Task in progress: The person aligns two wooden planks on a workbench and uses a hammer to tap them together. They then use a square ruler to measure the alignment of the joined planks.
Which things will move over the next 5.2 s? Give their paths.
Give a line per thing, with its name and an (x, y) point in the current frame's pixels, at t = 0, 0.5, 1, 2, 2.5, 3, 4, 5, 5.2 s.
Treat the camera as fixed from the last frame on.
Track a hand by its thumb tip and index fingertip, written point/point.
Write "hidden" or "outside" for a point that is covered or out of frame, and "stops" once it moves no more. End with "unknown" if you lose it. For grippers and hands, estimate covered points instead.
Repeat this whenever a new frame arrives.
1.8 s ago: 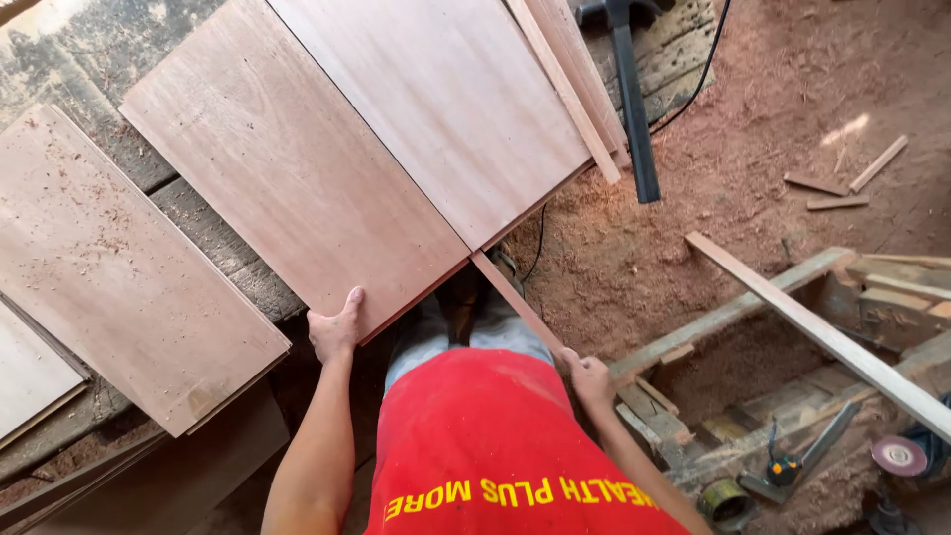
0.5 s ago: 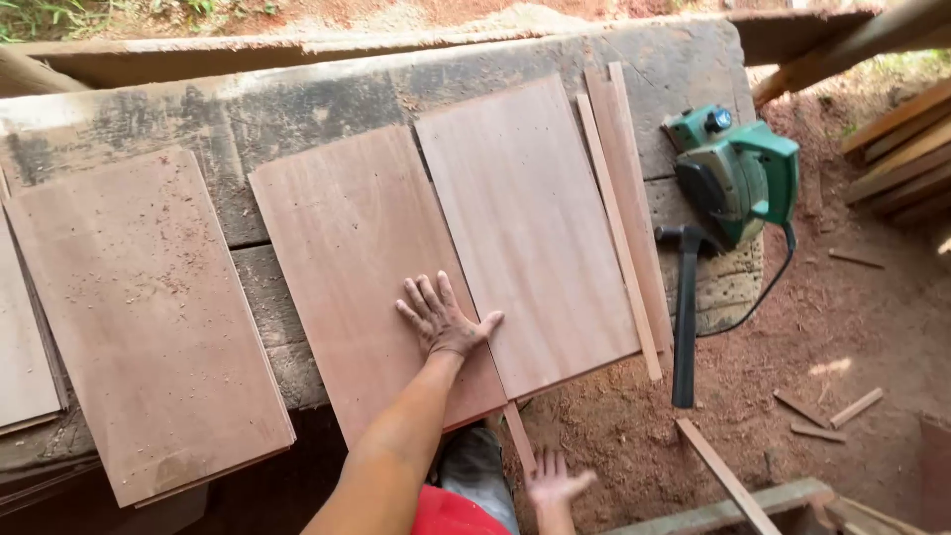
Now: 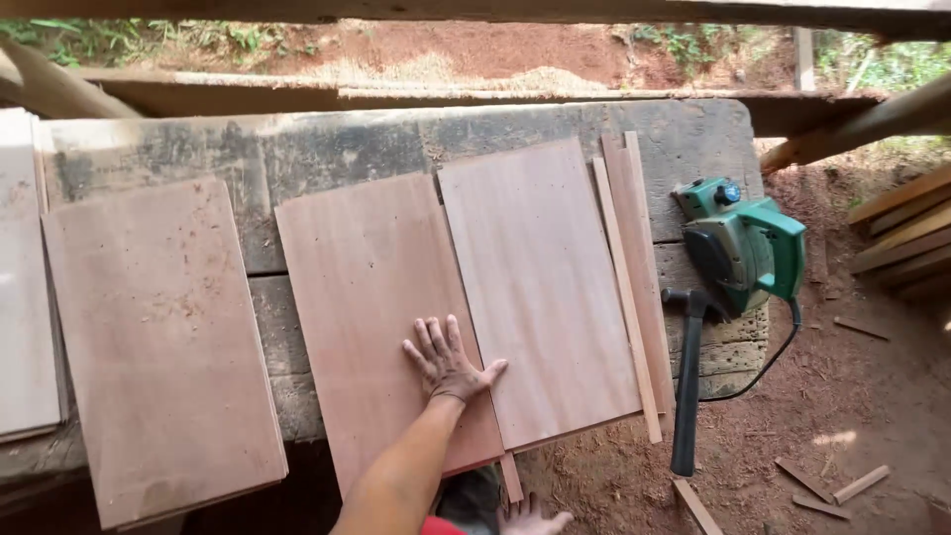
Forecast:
black claw hammer: (689, 364) (689, 364) (689, 364) (689, 364) (689, 364) (689, 364) (685, 360) (681, 327) (671, 314)
thin reddish wooden spline: (511, 476) (506, 453) hidden hidden hidden hidden hidden hidden hidden
bunch of wooden strips: (633, 282) (633, 282) (633, 282) (633, 282) (623, 257) (628, 259) (625, 267) stops
left hand: (505, 360)/(445, 314) (501, 362)/(443, 317) (501, 373)/(446, 327) (509, 377)/(451, 329) (507, 378)/(449, 330) (504, 391)/(447, 342) (511, 389)/(456, 343) (511, 382)/(457, 344) (490, 331)/(428, 301)
right hand: (571, 502)/(533, 479) (560, 437)/(527, 408) (559, 466)/(528, 431) (577, 462)/(570, 463) (641, 387)/(686, 376) (665, 367)/(713, 352) (671, 357)/(684, 329) (659, 321)/(661, 290) (649, 299)/(652, 270)

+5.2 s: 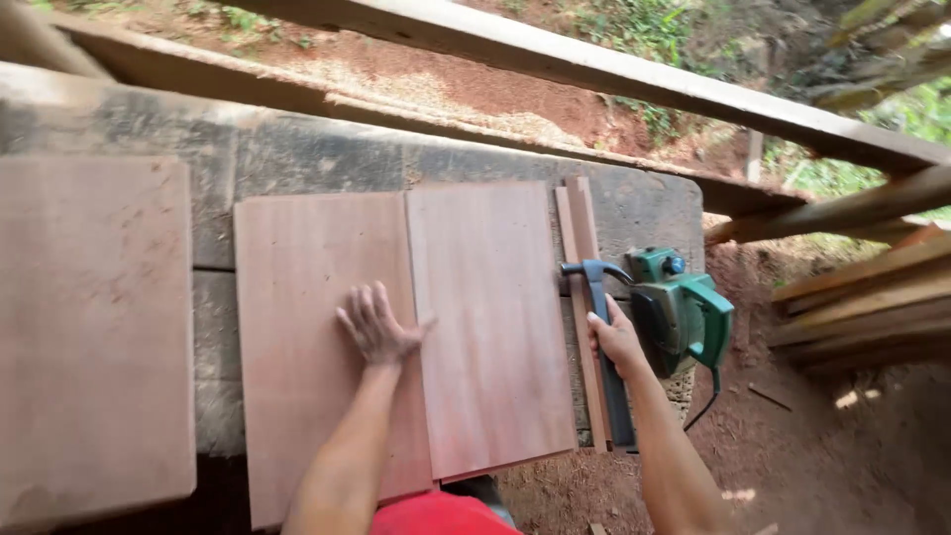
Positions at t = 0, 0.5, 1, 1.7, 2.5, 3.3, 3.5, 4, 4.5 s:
black claw hammer: (605, 339) (583, 242) (573, 236) (510, 164) (495, 150) (496, 152) (493, 153) (497, 167) (564, 352)
left hand: (436, 325)/(379, 284) (422, 274)/(346, 239) (417, 271)/(344, 239) (417, 267)/(347, 236) (416, 265)/(346, 234) (416, 265)/(347, 232) (415, 266)/(345, 232) stops
right hand: (589, 320)/(595, 294) (567, 221)/(579, 195) (558, 220)/(566, 193) (486, 165)/(481, 137) (467, 152)/(453, 129) (467, 158)/(455, 137) (465, 155)/(454, 133) (479, 170)/(477, 139) (560, 328)/(557, 331)

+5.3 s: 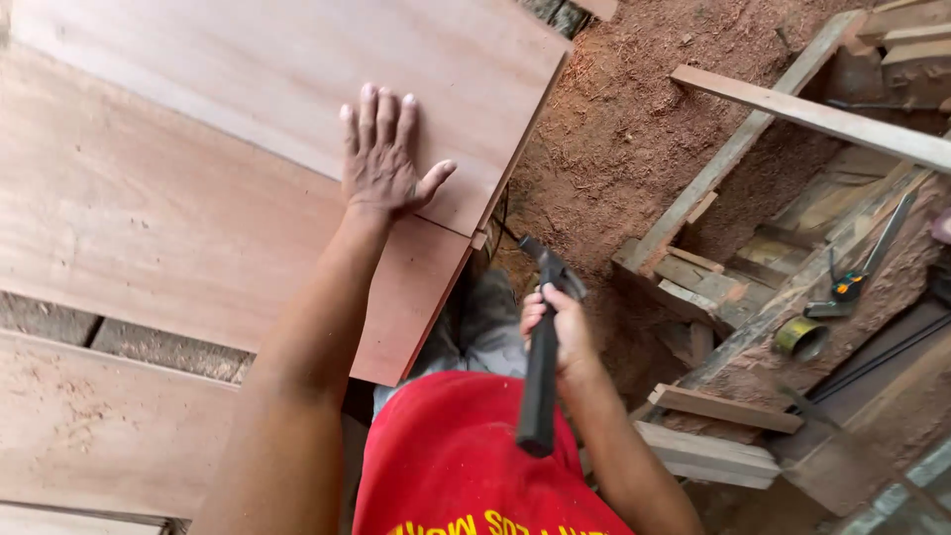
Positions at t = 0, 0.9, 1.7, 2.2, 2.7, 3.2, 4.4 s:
black claw hammer: (545, 327) (508, 333) (620, 256) (620, 89) (620, 69) (635, 89) hidden
reddish-brown wooden plank: (208, 223) (208, 223) (208, 223) (208, 223) (208, 223) (208, 223) (144, 254)
left hand: (451, 154)/(404, 87) (442, 153)/(396, 90) (413, 161)/(377, 102) (382, 209)/(324, 163) (389, 210)/(332, 168) (390, 209)/(332, 169) (109, 51)/(12, 34)
right hand: (541, 277)/(536, 289) (508, 289)/(506, 292) (612, 244)/(612, 238) (603, 80)/(598, 27) (597, 75)/(576, 27) (617, 89)/(596, 43) unknown

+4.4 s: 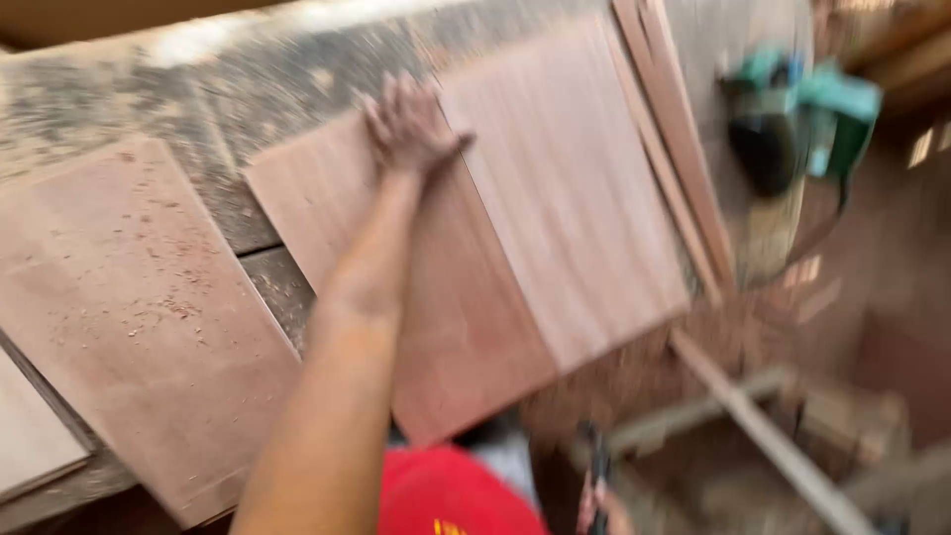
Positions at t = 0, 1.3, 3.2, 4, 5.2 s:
black claw hammer: hidden (553, 462) hidden outside outside
reddish-brown wooden plank: (409, 267) (433, 257) (430, 284) (398, 255) (428, 265)
left hand: (465, 132)/(414, 83) (434, 87)/(429, 70) (418, 115)/(411, 92) (420, 89)/(419, 72) (555, 371)/(563, 333)

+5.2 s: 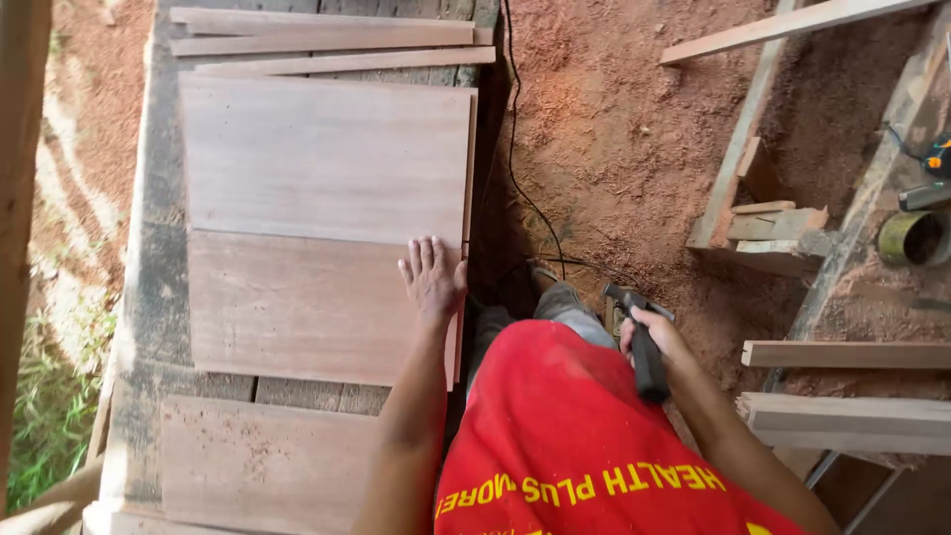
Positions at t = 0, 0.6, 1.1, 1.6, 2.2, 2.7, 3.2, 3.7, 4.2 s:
black claw hammer: (640, 339) (545, 183) (503, 224) (493, 223) (478, 213) (346, 240) (367, 220) (382, 87) (350, 102)
reddish-brown wooden plank: (319, 308) (319, 308) (319, 308) (319, 308) (319, 308) (349, 322) (366, 321) (369, 333) (376, 320)
left hand: (463, 264)/(434, 237) (475, 263)/(406, 227) (460, 258)/(396, 221) (457, 264)/(387, 225) (361, 266)/(311, 292) (278, 335)/(279, 398) (293, 345)/(280, 402) (360, 382)/(368, 414) (299, 346)/(297, 385)
right hand: (631, 307)/(628, 323) (537, 191)/(533, 170) (514, 233)/(507, 214) (509, 238)/(498, 214) (489, 228)/(496, 216) (353, 249)/(352, 232) (357, 226)/(358, 216) (357, 90)/(354, 88) (346, 117)/(321, 96)

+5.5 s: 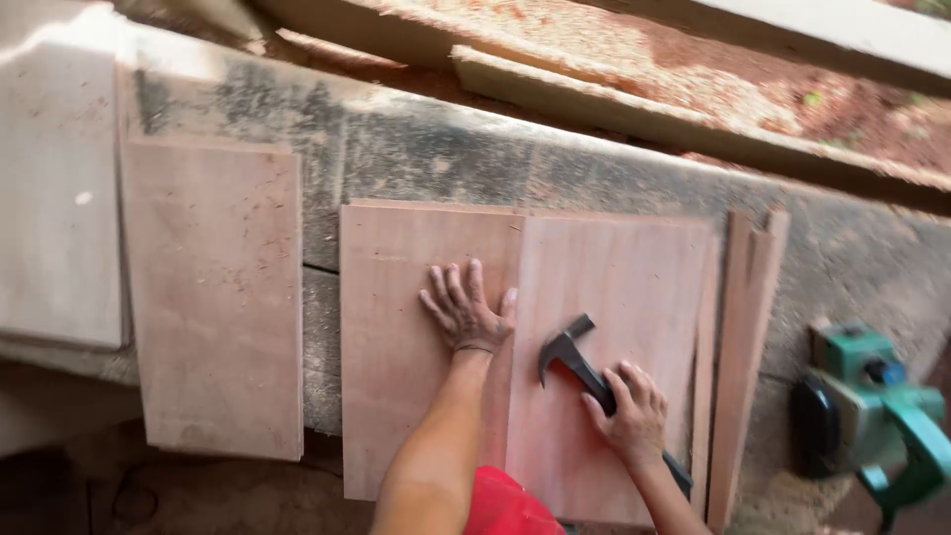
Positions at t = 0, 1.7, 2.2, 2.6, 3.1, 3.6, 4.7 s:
black claw hammer: (606, 398) hidden hidden hidden hidden outside hidden
right hand: (587, 398)/(609, 372) outside outside outside outside outside outside

